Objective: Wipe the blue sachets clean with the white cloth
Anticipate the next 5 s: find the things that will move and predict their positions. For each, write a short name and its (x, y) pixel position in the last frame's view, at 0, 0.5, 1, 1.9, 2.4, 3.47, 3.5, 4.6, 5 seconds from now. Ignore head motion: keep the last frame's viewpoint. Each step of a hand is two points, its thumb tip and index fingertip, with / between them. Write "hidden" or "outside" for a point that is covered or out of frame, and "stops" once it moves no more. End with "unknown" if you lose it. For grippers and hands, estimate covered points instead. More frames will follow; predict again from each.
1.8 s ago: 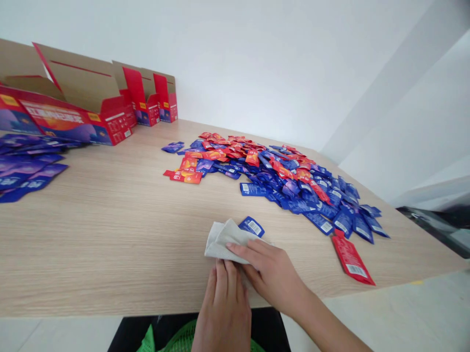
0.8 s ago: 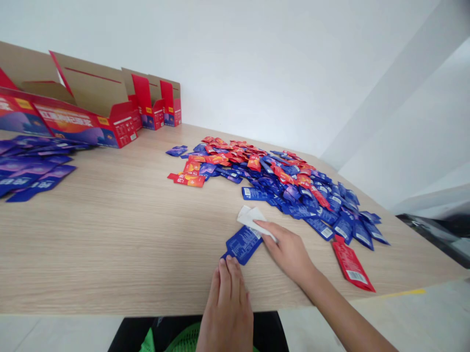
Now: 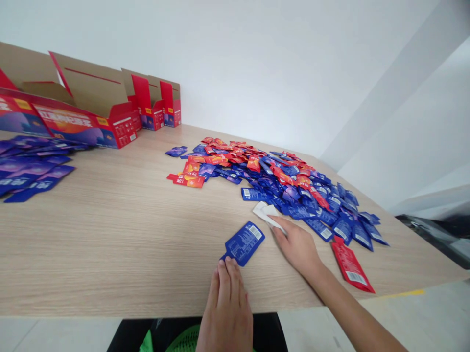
white cloth: (267, 214) (240, 231) (229, 246) (249, 222) (224, 249) (265, 217) (266, 219) (239, 234) (252, 223)
right hand: (275, 227)/(266, 217) (255, 248)/(241, 236) (251, 260)/(237, 245) (260, 237)/(249, 226) (243, 264)/(228, 250) (272, 228)/(263, 219) (272, 228)/(263, 219) (254, 250)/(240, 238) (263, 239)/(252, 226)

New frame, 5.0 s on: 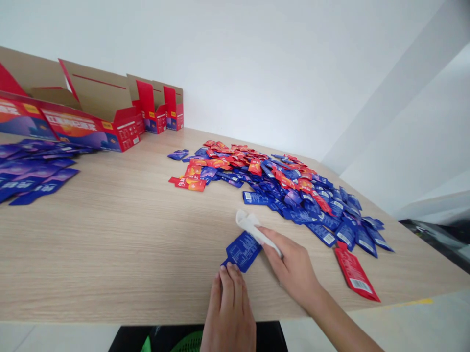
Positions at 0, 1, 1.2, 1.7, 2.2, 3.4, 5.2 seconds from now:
white cloth: (253, 228) (271, 223) (271, 223) (271, 225) stops
blue sachet: (244, 250) (248, 242) (248, 238) (247, 228) (241, 224) (47, 190) (73, 170)
left hand: (246, 302)/(239, 272) (240, 258)/(239, 240) (233, 249)/(236, 242) (236, 243)/(239, 237) (238, 235)/(233, 220) (66, 208)/(47, 201) (97, 185)/(96, 180)
right hand: (265, 244)/(253, 231) (278, 233)/(270, 223) (278, 233)/(271, 223) (278, 233)/(271, 224) (277, 232)/(271, 225) (277, 233)/(272, 227) (271, 232)/(265, 226)

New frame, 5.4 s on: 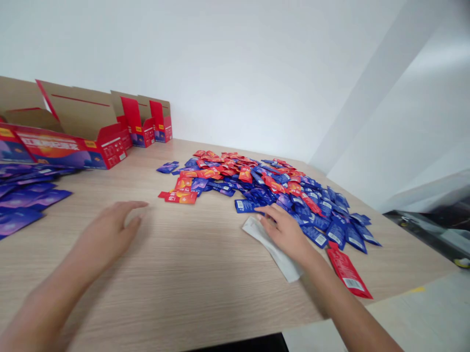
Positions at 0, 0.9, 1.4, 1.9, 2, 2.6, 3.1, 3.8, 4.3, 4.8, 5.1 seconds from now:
white cloth: (270, 247) (253, 249) (277, 244) (284, 242) (284, 244) (285, 243) (223, 256) (229, 245) (275, 247) (230, 252) (276, 242)
blue sachet: (248, 206) (230, 231) (241, 250) (245, 252) (248, 265) (249, 260) (250, 255) (237, 263) (246, 256) stops
left hand: (139, 215)/(144, 206) (222, 251)/(225, 237) (220, 254)/(224, 265) (240, 277)/(255, 257) (241, 276)/(257, 259) (239, 275)/(244, 256) (231, 302)/(243, 268) (237, 294)/(233, 268) (231, 293)/(231, 265) (230, 293)/(230, 269) (232, 292)/(231, 264)
right hand: (259, 217)/(253, 213) (256, 264)/(255, 237) (290, 251)/(280, 242) (296, 247)/(288, 241) (295, 248)/(288, 242) (294, 248)/(288, 241) (243, 280)/(219, 261) (259, 277)/(239, 250) (293, 272)/(272, 248) (252, 280)/(226, 254) (295, 267)/(274, 242)

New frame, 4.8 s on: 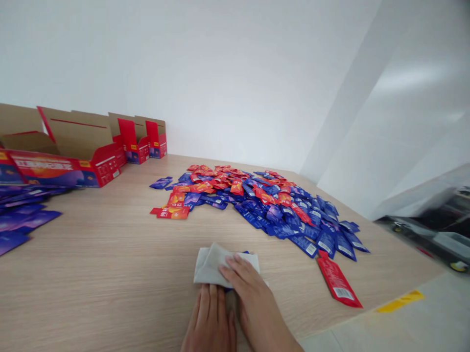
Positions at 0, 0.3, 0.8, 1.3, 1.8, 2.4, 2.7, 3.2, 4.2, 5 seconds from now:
white cloth: (222, 267) (268, 254) (233, 260) (214, 275) (261, 251) (266, 252) (213, 271) (264, 255) (229, 265) (234, 263)
blue sachet: (235, 271) (237, 271) (232, 276) (246, 264) (237, 270) (237, 270) (243, 266) (238, 270) (231, 279) (232, 276)
right hand: (244, 297)/(217, 270) (287, 280)/(266, 254) (258, 285)/(233, 262) (246, 294)/(219, 273) (281, 273)/(262, 250) (284, 274)/(267, 252) (245, 293)/(221, 270) (282, 276)/(266, 253) (251, 288)/(228, 268) (258, 282)/(235, 263)

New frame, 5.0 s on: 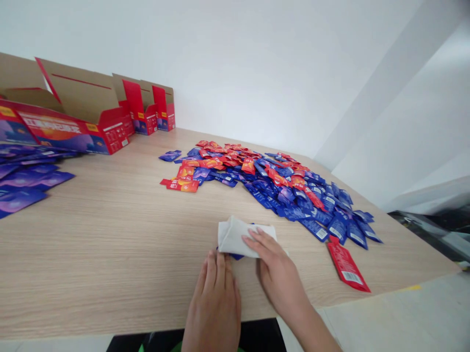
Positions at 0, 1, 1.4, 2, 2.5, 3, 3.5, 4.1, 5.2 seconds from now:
white cloth: (242, 238) (255, 223) (223, 240) (235, 232) (267, 218) (252, 223) (228, 235) (226, 240) (223, 238)
blue sachet: (239, 249) (240, 242) (247, 234) (240, 240) (242, 240) (241, 242) (244, 236) stops
right hand: (265, 257)/(243, 238) (266, 241)/(254, 229) (247, 255)/(231, 242) (249, 250)/(237, 236) (275, 230)/(266, 220) (264, 236)/(254, 226) (249, 252)/(235, 240) (249, 255)/(234, 242) (249, 249)/(233, 236)

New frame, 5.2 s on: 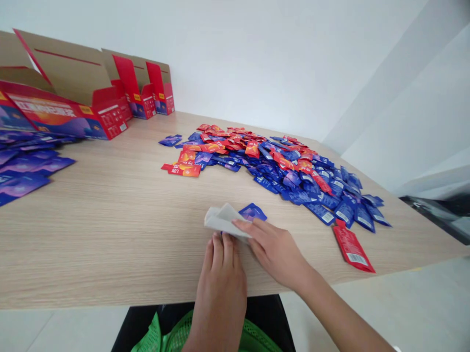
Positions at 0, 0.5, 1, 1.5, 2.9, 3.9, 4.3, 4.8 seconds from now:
white cloth: (226, 221) (253, 205) (259, 202) (263, 199) (228, 221) (259, 201) (264, 193) (252, 198)
right hand: (253, 232)/(237, 219) (265, 219)/(252, 205) (268, 215)/(256, 203) (274, 212)/(262, 201) (249, 235)/(231, 224) (268, 216)/(255, 205) (275, 209)/(262, 199) (266, 215)/(253, 205)

